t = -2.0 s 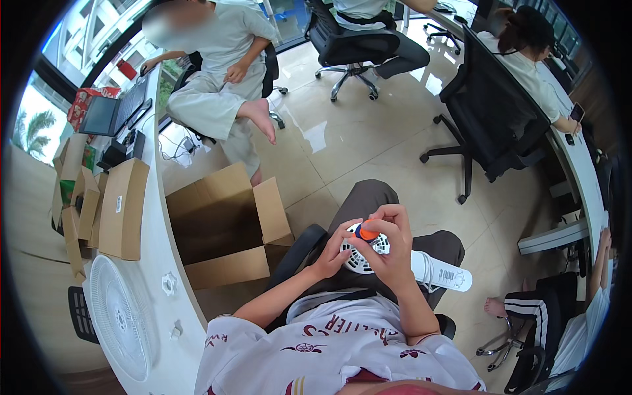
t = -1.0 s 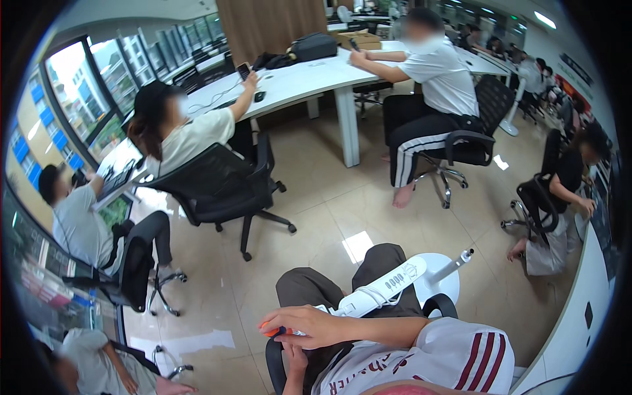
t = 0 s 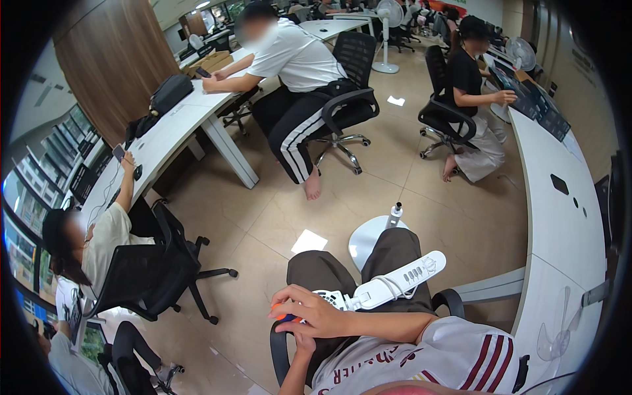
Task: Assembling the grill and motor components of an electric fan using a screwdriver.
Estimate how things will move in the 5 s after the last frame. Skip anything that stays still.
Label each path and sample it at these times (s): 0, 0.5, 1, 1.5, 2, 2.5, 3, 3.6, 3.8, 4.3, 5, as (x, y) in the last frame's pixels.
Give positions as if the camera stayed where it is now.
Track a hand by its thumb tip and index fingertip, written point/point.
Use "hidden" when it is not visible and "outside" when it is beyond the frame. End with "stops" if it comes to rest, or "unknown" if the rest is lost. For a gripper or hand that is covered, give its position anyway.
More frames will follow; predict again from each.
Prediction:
orange and blue screwdriver: (287, 316) (303, 298) (295, 313) (262, 357) outside outside outside outside stops
white fan motor with control column: (363, 298) (376, 297) (363, 298) (320, 323) (299, 349) (296, 358) stops
left hand: (304, 321)/(300, 305) (316, 309)/(311, 291) (316, 317)/(315, 305) (295, 353)/(290, 339) (296, 387)/(289, 381) outside/(288, 391) stops
right hand: (280, 329)/(270, 315) (295, 312)/(289, 292) (302, 316)/(290, 307) (268, 358)/(248, 352) outside outside outside outside outside outside outside

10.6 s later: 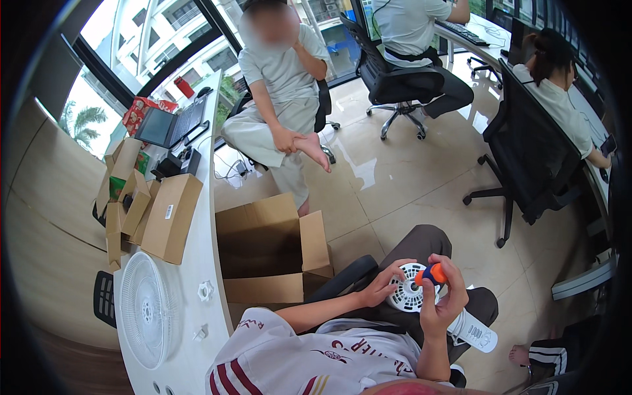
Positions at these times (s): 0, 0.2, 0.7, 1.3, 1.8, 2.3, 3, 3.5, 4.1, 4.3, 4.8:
orange and blue screwdriver: (431, 276) (440, 279) (458, 290) (473, 301) (482, 317) (494, 343) (481, 373) (447, 347) (447, 350) (438, 338) (376, 324)
white fan motor with control column: (442, 311) (444, 314) (450, 323) (456, 332) (455, 341) (455, 356) (453, 373) (453, 370) (455, 370) (455, 366) (457, 345)
left hand: (398, 286)/(403, 280) (402, 286)/(406, 283) (417, 291)/(420, 288) (429, 296)/(433, 292) (439, 302)/(445, 299) (449, 312)/(454, 311) (456, 326)/(462, 324) (454, 324)/(469, 324) (449, 333)/(477, 328) (449, 332)/(479, 323) (431, 327)/(467, 297)
right hand: (424, 280)/(439, 261) (434, 283)/(451, 265) (451, 292)/(472, 278) (465, 301)/(492, 287) (476, 318)/(502, 309) (483, 342)/(508, 341) (472, 367)/(484, 365) (409, 361)/(415, 356) (400, 365)/(405, 363) (398, 357)/(402, 359) (361, 362)/(364, 368)

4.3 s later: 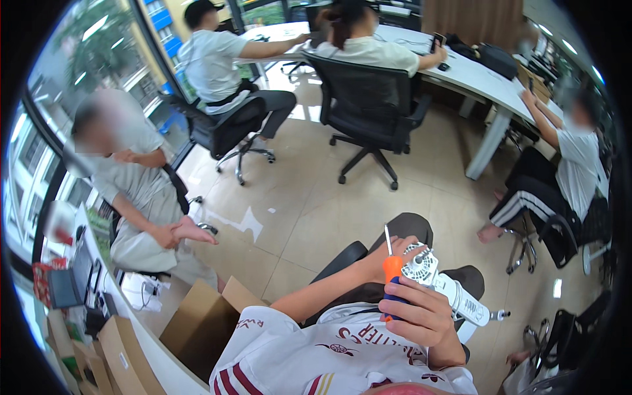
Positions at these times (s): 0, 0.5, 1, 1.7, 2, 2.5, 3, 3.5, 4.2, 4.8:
orange and blue screwdriver: (393, 281) (334, 314) (327, 325) (331, 312) (315, 283) (267, 221) (260, 191) (262, 190) (315, 252) (391, 225)
white fan motor with control column: (442, 286) (425, 274) (408, 269) (410, 268) (403, 269) (387, 268) (384, 265) (388, 267) (395, 265) (398, 259)
left hand: (410, 273)/(425, 246) (392, 283)/(395, 240) (378, 287)/(373, 250) (371, 279)/(374, 250) (368, 281)/(368, 256) (369, 291)/(357, 257) (367, 289)/(354, 256) (367, 290)/(354, 256) (367, 288)/(362, 259) (350, 263)/(356, 228)
right hand: (381, 321)/(384, 318) (356, 348)/(362, 349) (354, 361)/(359, 356) (347, 343)/(351, 340) (327, 301)/(322, 299) (281, 234)/(275, 229) (270, 201)/(260, 192) (271, 200)/(258, 190) (330, 273)/(327, 264) (380, 233)/(390, 220)

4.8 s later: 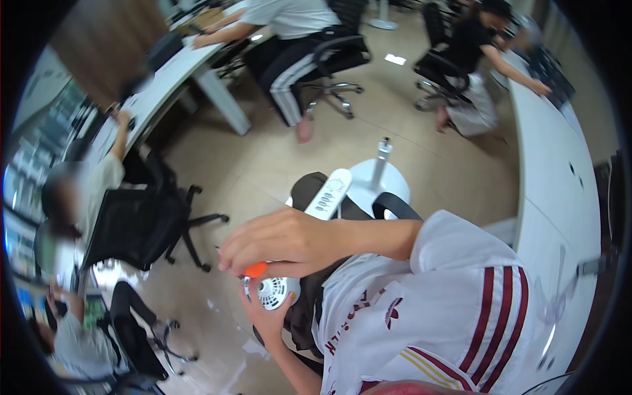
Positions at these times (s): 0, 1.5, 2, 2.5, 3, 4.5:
orange and blue screwdriver: (247, 267) outside outside outside (505, 254) (292, 259)
white fan motor with control column: (301, 242) (364, 244) (365, 247) (362, 242) (359, 241) (311, 255)
left hand: (294, 295)/(257, 280) (309, 240)/(319, 207) (312, 237)/(325, 207) (309, 240)/(318, 208) (315, 261)/(308, 226) (339, 287)/(296, 298)
right hand: (255, 280)/(238, 269) outside outside outside (519, 259)/(547, 236) (295, 256)/(264, 245)

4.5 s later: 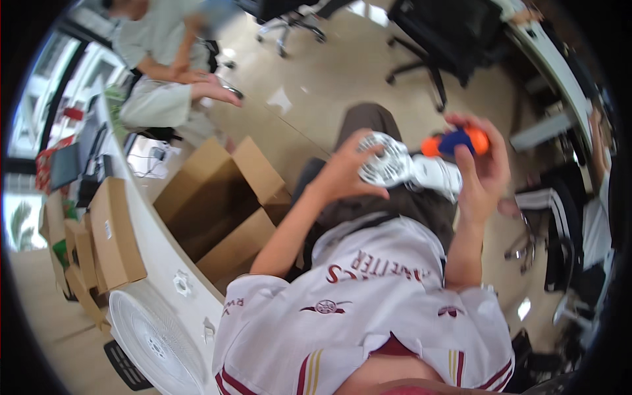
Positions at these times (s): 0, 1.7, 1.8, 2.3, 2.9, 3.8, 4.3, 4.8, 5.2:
orange and blue screwdriver: (452, 144) (396, 150) (395, 149) (400, 147) (396, 145) (390, 140) (392, 148) (378, 148) (372, 158)
white fan motor with control column: (423, 173) (409, 170) (410, 170) (410, 169) (410, 169) (417, 165) stops
left hand: (383, 195)/(379, 148) (374, 196)/(370, 152) (374, 196)/(370, 152) (375, 196)/(371, 151) (375, 195)/(371, 151) (376, 194)/(373, 149) (372, 197)/(373, 152) (364, 193)/(370, 156) (365, 191)/(372, 156)
right hand: (455, 147)/(468, 119) (390, 156)/(396, 126) (388, 155)/(395, 126) (395, 151)/(403, 121) (390, 150)/(397, 118) (390, 148)/(392, 124) (390, 161)/(393, 139) (364, 165)/(364, 141) (367, 171)/(360, 143)

